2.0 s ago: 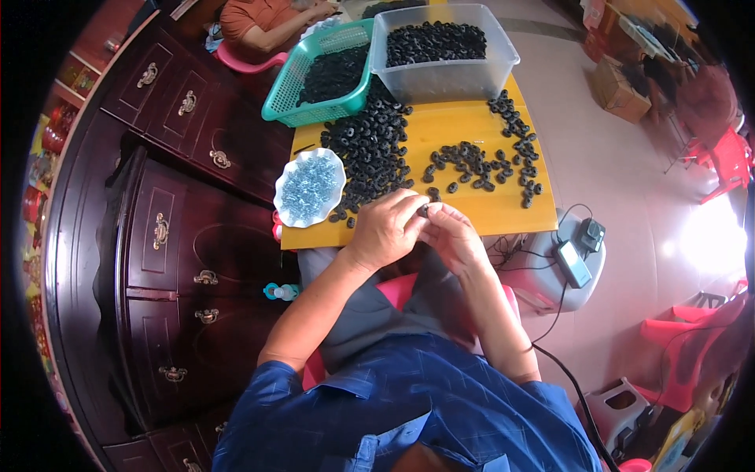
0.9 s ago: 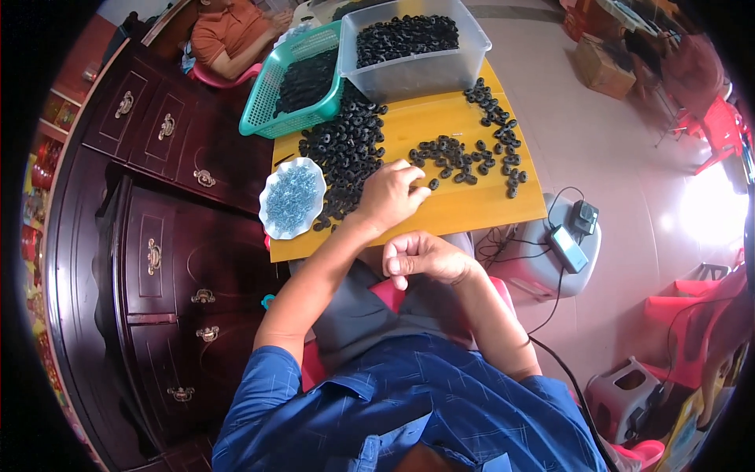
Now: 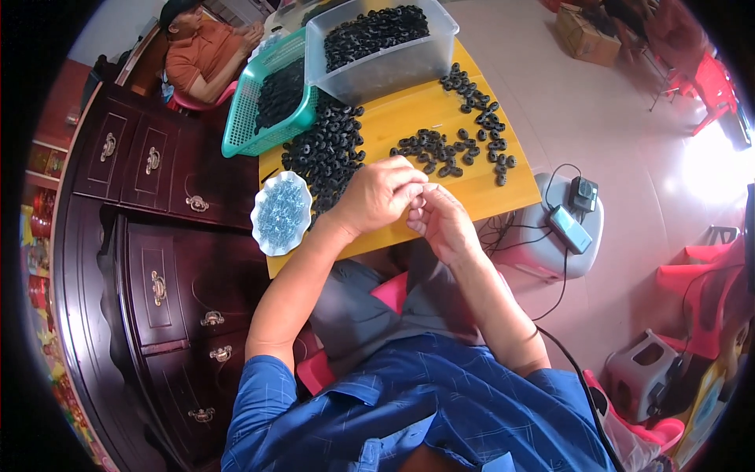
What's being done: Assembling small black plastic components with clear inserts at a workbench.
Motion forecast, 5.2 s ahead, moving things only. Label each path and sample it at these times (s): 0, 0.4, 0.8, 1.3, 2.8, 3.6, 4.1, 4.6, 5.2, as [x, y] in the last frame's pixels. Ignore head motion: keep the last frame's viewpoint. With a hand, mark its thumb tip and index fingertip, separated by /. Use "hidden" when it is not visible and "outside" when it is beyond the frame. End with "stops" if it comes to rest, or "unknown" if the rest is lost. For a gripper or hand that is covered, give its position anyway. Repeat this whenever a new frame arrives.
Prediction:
black oval plastic component: hidden [412, 194] [412, 194] [410, 191] [387, 229] [387, 223] [388, 219] stops
left hand: [419, 186]/[421, 179] [430, 128]/[427, 125] [440, 123]/[435, 121] [393, 141]/[396, 138] [425, 173]/[427, 161] [429, 164]/[428, 160] [383, 170]/[387, 167] [372, 209]/[374, 205] [374, 213]/[375, 212]
right hand: [430, 186]/[419, 189] [420, 191]/[413, 191] [419, 191]/[413, 191] [418, 189]/[408, 186] [398, 223]/[383, 225] [395, 218]/[384, 219] [397, 216]/[385, 216] stops

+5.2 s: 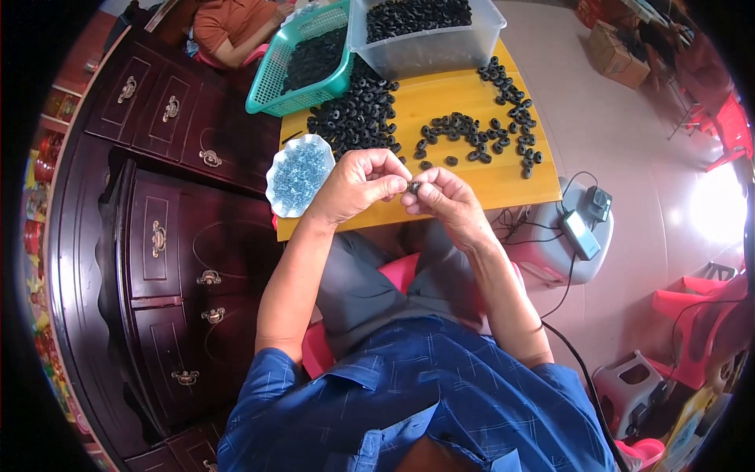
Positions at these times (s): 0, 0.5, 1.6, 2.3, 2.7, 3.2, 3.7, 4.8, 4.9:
left hand: [404, 183]/[405, 182] [409, 186]/[409, 187] [406, 187]/[407, 188] [406, 179]/[410, 175] [406, 183]/[407, 181] [409, 189]/[414, 180] [413, 188]/[417, 172] [421, 187]/[423, 168] [424, 187]/[423, 167]
right hand: [424, 185]/[417, 184] [421, 189]/[418, 187] [417, 191]/[415, 190] [428, 180]/[419, 183] [424, 185]/[416, 187] [423, 191]/[416, 193] [416, 188]/[412, 191] [436, 178]/[432, 180] [438, 177]/[430, 179]

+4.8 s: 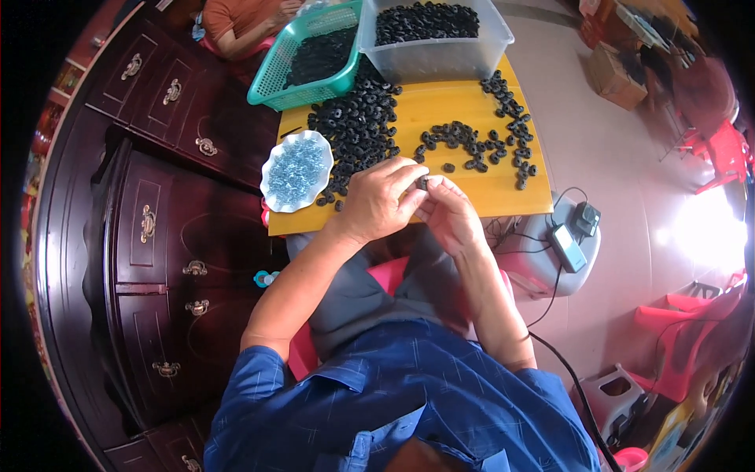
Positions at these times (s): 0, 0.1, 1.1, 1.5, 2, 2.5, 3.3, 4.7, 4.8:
black oval plastic component: [422, 184] [424, 183] [393, 157] [394, 153] [389, 156] hidden hidden hidden hidden
left hand: [421, 191]/[424, 173] [423, 192]/[424, 172] [400, 167]/[396, 142] [402, 164]/[397, 138] [397, 166]/[391, 145] [335, 129]/[345, 125] [450, 176]/[450, 166] [363, 228]/[369, 218] [363, 227]/[368, 217]
right hand: [435, 183]/[431, 185] [437, 183]/[429, 185] [441, 180]/[426, 185] [442, 178]/[426, 184] [442, 179]/[428, 183] [437, 181]/[427, 188] [396, 235]/[396, 252] [491, 94]/[494, 94] [490, 96]/[494, 94]

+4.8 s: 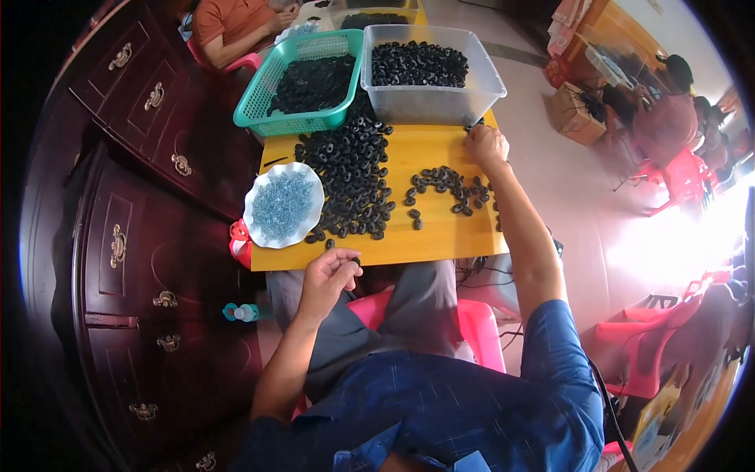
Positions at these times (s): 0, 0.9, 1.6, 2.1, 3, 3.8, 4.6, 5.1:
black oval plastic component: [356, 262] [342, 255] [349, 263] [351, 268] [350, 268] [346, 265] [354, 266] [355, 267]
left hand: [354, 265]/[358, 255] [333, 256]/[339, 250] [346, 265]/[347, 258] [348, 270]/[349, 265] [343, 268]/[347, 264] [338, 266]/[343, 262] [345, 266]/[350, 262] [346, 266]/[351, 263]
right hand: [468, 139]/[472, 137] [375, 247]/[374, 243] [361, 258]/[364, 258] [359, 264]/[363, 264] [456, 190]/[456, 186] [462, 185]/[462, 180] [425, 209]/[427, 211] [369, 259]/[365, 257]

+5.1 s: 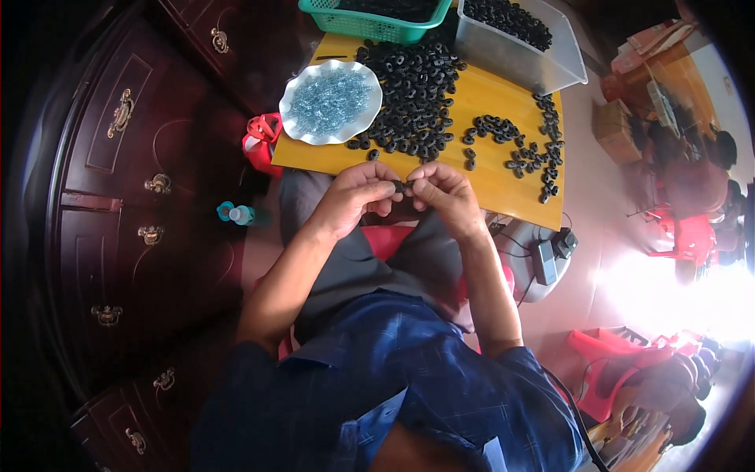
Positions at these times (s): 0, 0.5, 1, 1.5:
right hand: [417, 182]/[412, 179] [412, 185]/[410, 182] [410, 190]/[413, 190] [396, 191]/[393, 188]

